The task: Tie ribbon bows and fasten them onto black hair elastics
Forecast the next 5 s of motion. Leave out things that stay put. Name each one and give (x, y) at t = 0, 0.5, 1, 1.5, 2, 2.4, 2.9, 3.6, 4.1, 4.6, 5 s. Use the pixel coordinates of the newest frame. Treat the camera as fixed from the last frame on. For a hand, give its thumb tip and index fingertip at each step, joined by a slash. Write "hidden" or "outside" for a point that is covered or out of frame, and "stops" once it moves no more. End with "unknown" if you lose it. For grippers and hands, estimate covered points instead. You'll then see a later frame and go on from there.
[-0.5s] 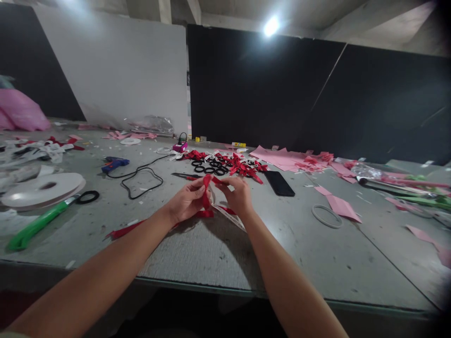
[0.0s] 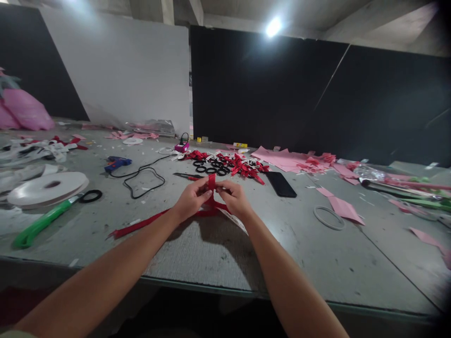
red ribbon: (212, 183) (215, 183) (212, 184) (212, 188) (209, 186) (212, 189) (218, 195) (215, 187) (213, 188) stops
left hand: (216, 193)/(216, 177) (215, 190)/(214, 180) (214, 188)/(214, 192) (210, 184)/(209, 186) (210, 182)/(210, 185) (212, 190)/(210, 197) (220, 201)/(218, 205) (215, 188)/(213, 190) (216, 188)/(214, 190) (215, 189)/(214, 197) (212, 184)/(211, 191)
right hand: (218, 190)/(210, 187) (218, 182)/(214, 185) (213, 187)/(209, 188) (230, 185)/(226, 186) (214, 188)/(210, 183) (217, 189)/(217, 186) (217, 198)/(210, 180) (216, 186)/(212, 190) (215, 186)/(219, 196) (215, 186)/(216, 192) (216, 185)/(215, 194)

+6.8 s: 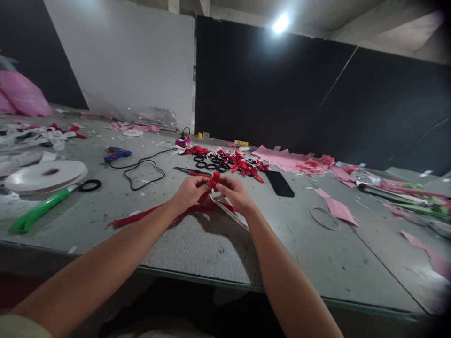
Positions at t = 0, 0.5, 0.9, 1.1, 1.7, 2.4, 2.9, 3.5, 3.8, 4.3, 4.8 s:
red ribbon: (214, 181) (221, 187) (211, 187) (216, 185) (213, 185) (211, 180) (214, 179) (211, 181) (206, 176) (213, 200) (214, 187)
left hand: (216, 183)/(214, 186) (218, 187)/(215, 194) (215, 182)/(212, 188) (217, 185)/(214, 190) (215, 186)/(219, 183) (214, 183)/(217, 175) (215, 183)/(212, 177) (213, 182)/(213, 185) (206, 175)/(204, 180) (215, 208)/(211, 212) (215, 189)/(210, 195)
right hand: (217, 185)/(213, 180) (235, 171)/(232, 175) (225, 186)/(222, 170) (223, 181)/(218, 178) (222, 181)/(219, 179) (215, 185)/(209, 181) (216, 180)/(213, 185) (213, 183)/(209, 180) (215, 185)/(212, 183) (212, 186)/(212, 188) (214, 191)/(209, 178)

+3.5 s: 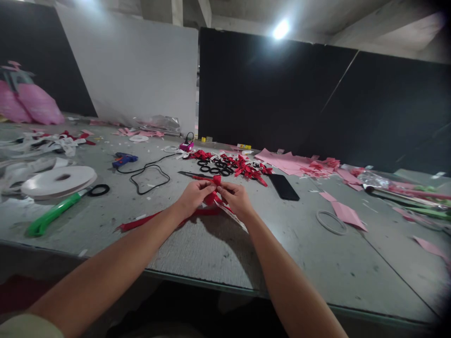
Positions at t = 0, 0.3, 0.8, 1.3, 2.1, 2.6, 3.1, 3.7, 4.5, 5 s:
red ribbon: (216, 185) (210, 181) (218, 204) (218, 192) (218, 186) stops
left hand: (217, 186)/(217, 189) (210, 180)/(209, 184) (220, 212)/(215, 216) (219, 194)/(214, 199) (219, 189)/(216, 194) (218, 191)/(217, 195) (218, 190)/(217, 189) (213, 189)/(215, 189) stops
right hand: (217, 188)/(213, 184) (219, 189)/(216, 187) (216, 190)/(217, 193) (219, 196)/(214, 182) (220, 187)/(218, 190) (228, 181)/(225, 194) (222, 185)/(225, 196) (224, 184)/(225, 193) (218, 193)/(219, 195) (222, 186)/(221, 193)

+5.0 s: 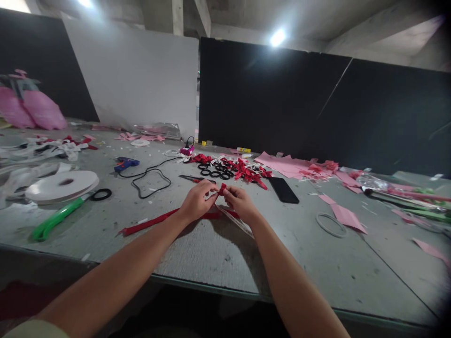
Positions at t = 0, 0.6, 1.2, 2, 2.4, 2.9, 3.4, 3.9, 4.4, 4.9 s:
left hand: (216, 195)/(219, 193) (217, 193)/(218, 195) (218, 192)/(217, 189) (219, 191)/(216, 189) (215, 187)/(215, 190) (214, 184)/(215, 190) (219, 188)/(216, 188) (211, 181)/(208, 183) (219, 189)/(214, 185) (222, 192)/(222, 197)
right hand: (223, 190)/(222, 196) (222, 189)/(220, 197) (223, 188)/(222, 196) (222, 190)/(221, 197) (220, 191)/(222, 200) (221, 189)/(220, 192) (222, 188)/(222, 193) (225, 186)/(224, 191) (220, 189)/(218, 191) (219, 193)/(226, 182)

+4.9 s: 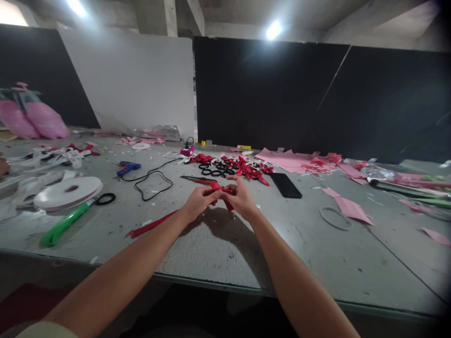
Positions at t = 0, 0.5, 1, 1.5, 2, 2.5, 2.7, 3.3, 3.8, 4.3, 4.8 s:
left hand: (223, 191)/(223, 195) (219, 187)/(220, 188) (221, 191)/(221, 190) (216, 184)/(218, 185) (208, 178)/(209, 183) (220, 186)/(217, 180) (221, 189)/(219, 182) (221, 189)/(223, 190) (219, 187)/(220, 191) (220, 189)/(219, 196) (207, 178)/(209, 187)
right hand: (220, 192)/(226, 180) (218, 192)/(223, 179) (220, 188)/(217, 185) (220, 189)/(215, 194) (222, 186)/(217, 191) (222, 185)/(220, 188) (223, 185)/(223, 187) (220, 189)/(225, 178) (217, 194)/(221, 180) (222, 186)/(219, 193) (220, 188)/(221, 199)

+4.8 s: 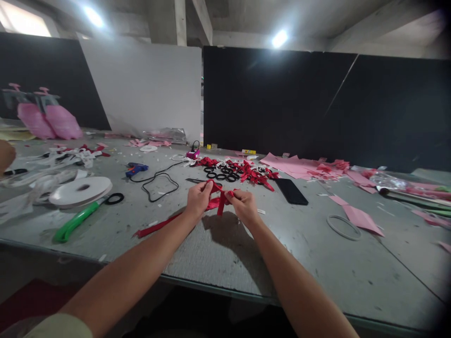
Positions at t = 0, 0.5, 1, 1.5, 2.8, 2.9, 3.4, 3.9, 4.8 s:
red ribbon: (221, 194) (223, 194) (234, 193) (224, 191) (221, 197) (220, 198) (219, 191) (223, 188) (224, 192)
left hand: (214, 181)/(215, 190) (226, 191)/(225, 188) (230, 196)/(228, 191) (230, 197)/(230, 197) (224, 190)/(222, 196) (223, 189)/(221, 194) (227, 194)/(226, 192) (225, 196)/(226, 202) (223, 193)/(224, 200)
right hand: (227, 192)/(227, 203) (224, 193)/(221, 197) (234, 187)/(233, 195) (228, 189)/(225, 188) (223, 196)/(223, 197) (223, 197)/(223, 198) (225, 195)/(225, 195) (223, 197)/(224, 196) (228, 193)/(225, 194)

